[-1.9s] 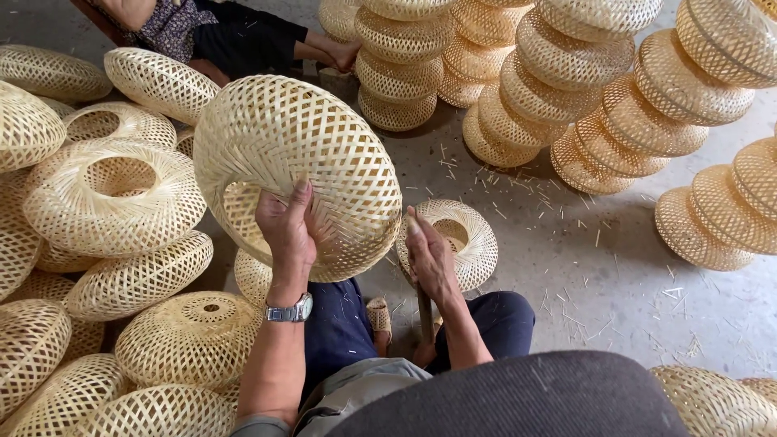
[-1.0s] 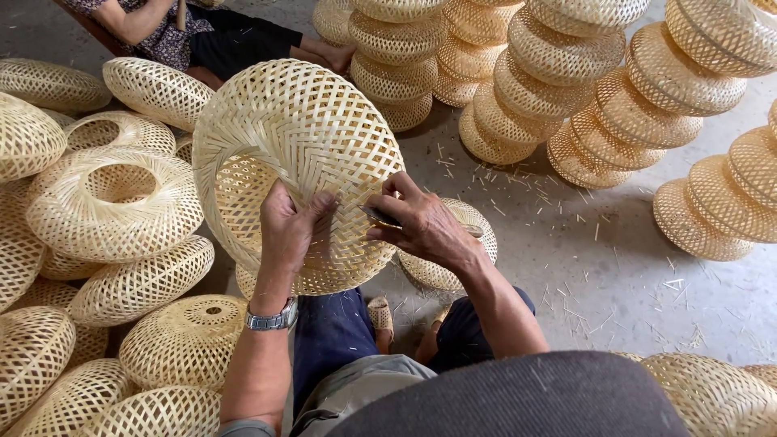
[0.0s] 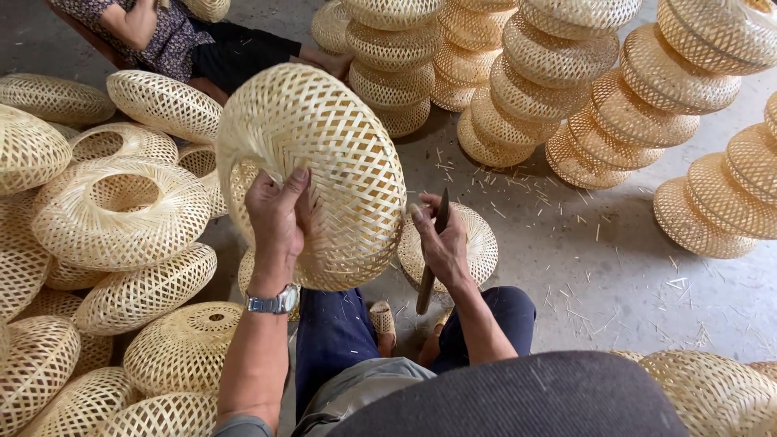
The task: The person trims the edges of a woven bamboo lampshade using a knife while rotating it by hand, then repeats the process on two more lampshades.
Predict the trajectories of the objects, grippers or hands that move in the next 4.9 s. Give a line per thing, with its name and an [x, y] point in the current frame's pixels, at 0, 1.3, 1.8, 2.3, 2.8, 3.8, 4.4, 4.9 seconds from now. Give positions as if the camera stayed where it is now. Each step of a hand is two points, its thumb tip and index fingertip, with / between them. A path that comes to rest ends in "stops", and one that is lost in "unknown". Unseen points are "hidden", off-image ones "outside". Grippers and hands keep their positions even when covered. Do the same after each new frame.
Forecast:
woven bamboo lampshade: [311, 177] [271, 173] [285, 166] [284, 170] [287, 168] [290, 160] [285, 160] [253, 143]
long-handled knife: [433, 251] [421, 255] [413, 225] [413, 227] [423, 217] [416, 229] stops
left hand: [299, 173]/[295, 166] [283, 164]/[268, 151] [310, 181]/[298, 162] [310, 185]/[298, 166] [315, 171]/[304, 159] [311, 182]/[304, 168] [311, 180]/[301, 165] [321, 194]/[298, 174]
right hand: [415, 213]/[424, 199] [396, 221]/[399, 211] [372, 214]/[382, 188] [371, 222]/[379, 202] [395, 208]/[388, 187] [375, 222]/[387, 197] [370, 227]/[374, 199] [386, 198]/[390, 199]

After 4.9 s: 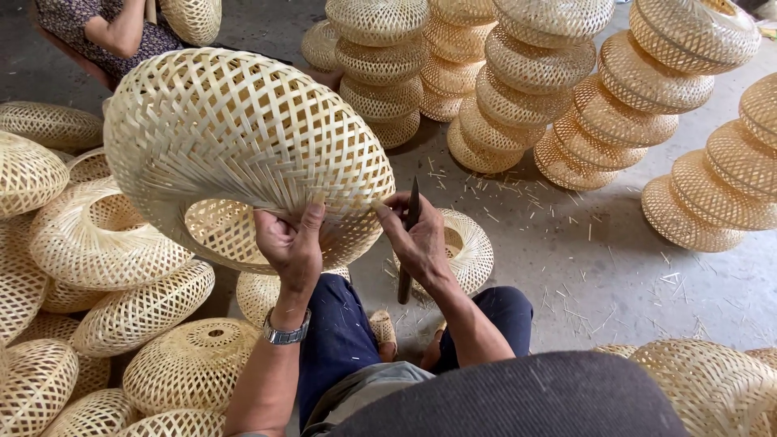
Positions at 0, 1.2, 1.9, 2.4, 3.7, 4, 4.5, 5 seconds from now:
woven bamboo lampshade: [249, 159] [274, 188] [286, 189] [291, 174] [278, 172] [277, 161] [277, 135] [276, 164]
long-handled knife: [409, 240] [409, 233] [417, 224] [417, 245] [410, 238] [404, 244] [426, 251] [425, 271]
left hand: [316, 206]/[293, 187] [291, 176]/[277, 163] [302, 183]/[293, 172] [299, 174]/[289, 160] [318, 190]/[307, 174] [313, 192]/[304, 178] [293, 178]/[273, 147] [293, 166]/[287, 161]
right hand: [380, 207]/[384, 208] [376, 221]/[382, 200] [384, 213]/[383, 191] [369, 228]/[396, 170] [369, 232]/[378, 207] [367, 232]/[377, 209] [401, 221]/[400, 215] [411, 227]/[401, 239]

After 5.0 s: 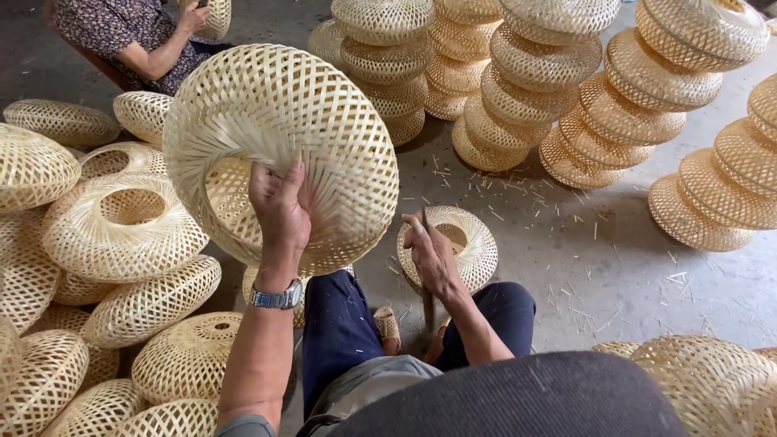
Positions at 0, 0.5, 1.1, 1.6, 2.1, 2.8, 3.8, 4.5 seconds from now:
woven bamboo lampshade: [280, 159] [288, 194] [291, 194] [297, 197] [295, 184] [283, 196] [302, 225] [280, 219]
long-handled knife: [427, 267] [418, 272] [401, 276] [416, 271] [443, 284] [438, 250] [434, 268] [421, 265]
left hand: [297, 162]/[291, 156] [322, 167]/[314, 158] [313, 160]/[306, 162] [313, 162]/[309, 164] [328, 170]/[324, 166] [347, 253]/[336, 260] [340, 249]/[336, 249] [349, 246]/[343, 252]
right hand: [413, 224]/[404, 236] [398, 248]/[402, 219] [370, 258]/[379, 214] [384, 248]/[378, 221] [435, 227]/[441, 206] [386, 229]/[417, 174] [382, 256]/[402, 191] [388, 249]/[390, 214]

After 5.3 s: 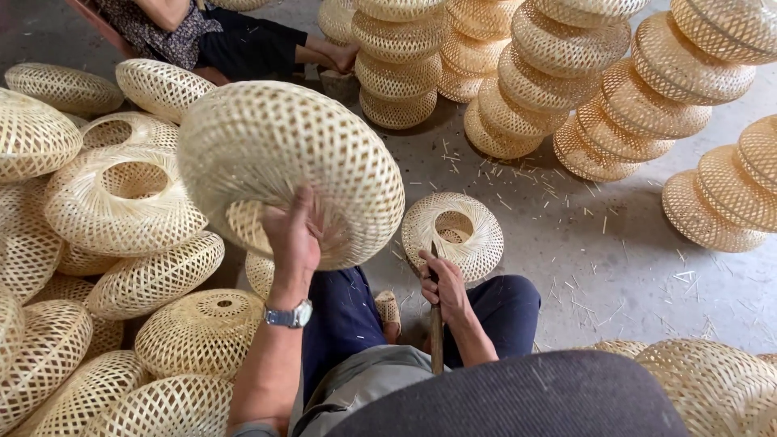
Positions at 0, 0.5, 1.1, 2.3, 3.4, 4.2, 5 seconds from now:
woven bamboo lampshade: [290, 175] [295, 151] [291, 155] [325, 182] [311, 167] [300, 164] [301, 166]
long-handled knife: [435, 306] [430, 319] [426, 328] [437, 298] [454, 247] stops
left hand: [302, 202]/[301, 216] [268, 173]/[277, 160] [307, 173]/[298, 163] [285, 162]/[300, 164] [263, 146]/[274, 139] [261, 147]/[269, 151] [259, 149]/[269, 154]
right hand: [434, 257]/[420, 257] [419, 281]/[411, 282] [412, 300]/[409, 305] [437, 252]/[418, 254] [406, 230]/[422, 177] [401, 226]/[406, 174] [398, 228]/[402, 177]

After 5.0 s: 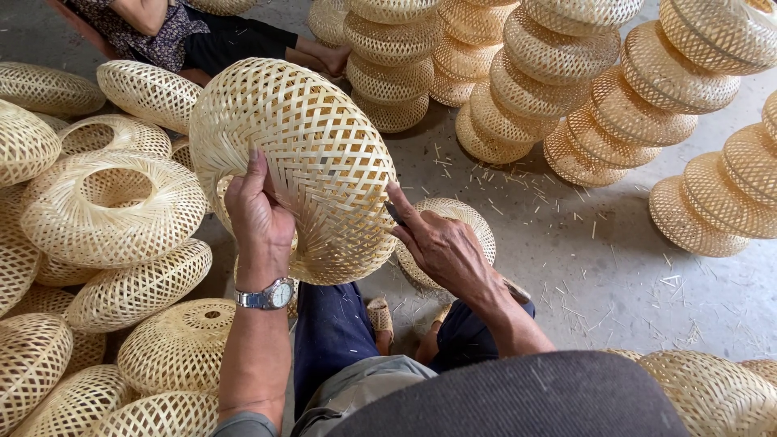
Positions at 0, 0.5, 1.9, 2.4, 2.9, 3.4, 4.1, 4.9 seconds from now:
woven bamboo lampshade: [294, 170] [303, 177] [310, 165] [318, 166] [292, 113] [303, 166] [312, 167] [311, 155]
long-handled knife: [454, 251] [454, 243] [444, 239] [434, 233] [437, 235] [424, 238] [420, 232] [420, 228]
left hand: [250, 153]/[260, 158] [252, 150]/[267, 145] [267, 146]/[279, 141] [280, 156]/[287, 154] [285, 174]/[283, 136] [273, 147]/[278, 144] [278, 142]/[283, 149] [272, 137]/[279, 130]
right hand: [392, 233]/[396, 182] [406, 235]/[388, 207] [405, 218]/[402, 188] [383, 223]/[382, 193] [406, 211]/[424, 174] [395, 224]/[404, 198] [381, 228]/[396, 198] [381, 222]/[391, 194]

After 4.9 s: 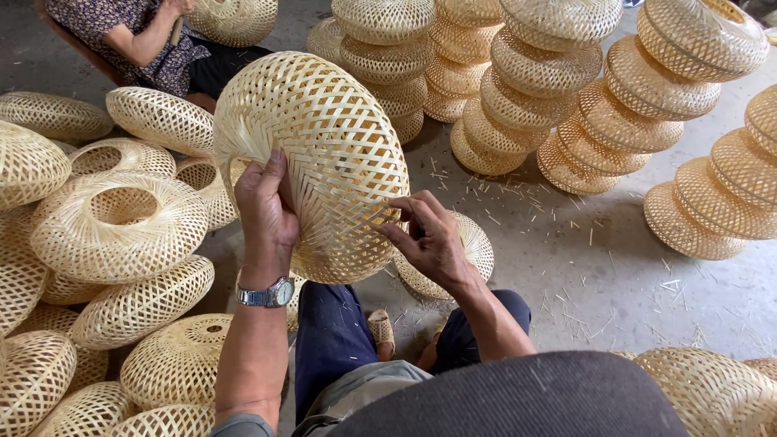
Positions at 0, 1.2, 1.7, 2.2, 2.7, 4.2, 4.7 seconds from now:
woven bamboo lampshade: [311, 168] [318, 164] [311, 150] [329, 145] [309, 177] [310, 170] [316, 172]
long-handled knife: [418, 235] [429, 221] [428, 237] [420, 295] [416, 328] [448, 255] [459, 239]
left hand: [273, 152]/[280, 144] [294, 175]/[297, 161] [316, 194]/[315, 179] [340, 215]/[320, 177] [334, 190]/[324, 186] [371, 211]/[359, 208] [376, 225]/[366, 221]
right hand: [379, 231]/[388, 203] [386, 222]/[389, 191] [393, 241]/[399, 219] [436, 252]/[403, 249] [408, 286]/[400, 290] [409, 240]/[417, 196] [389, 234]/[370, 193]

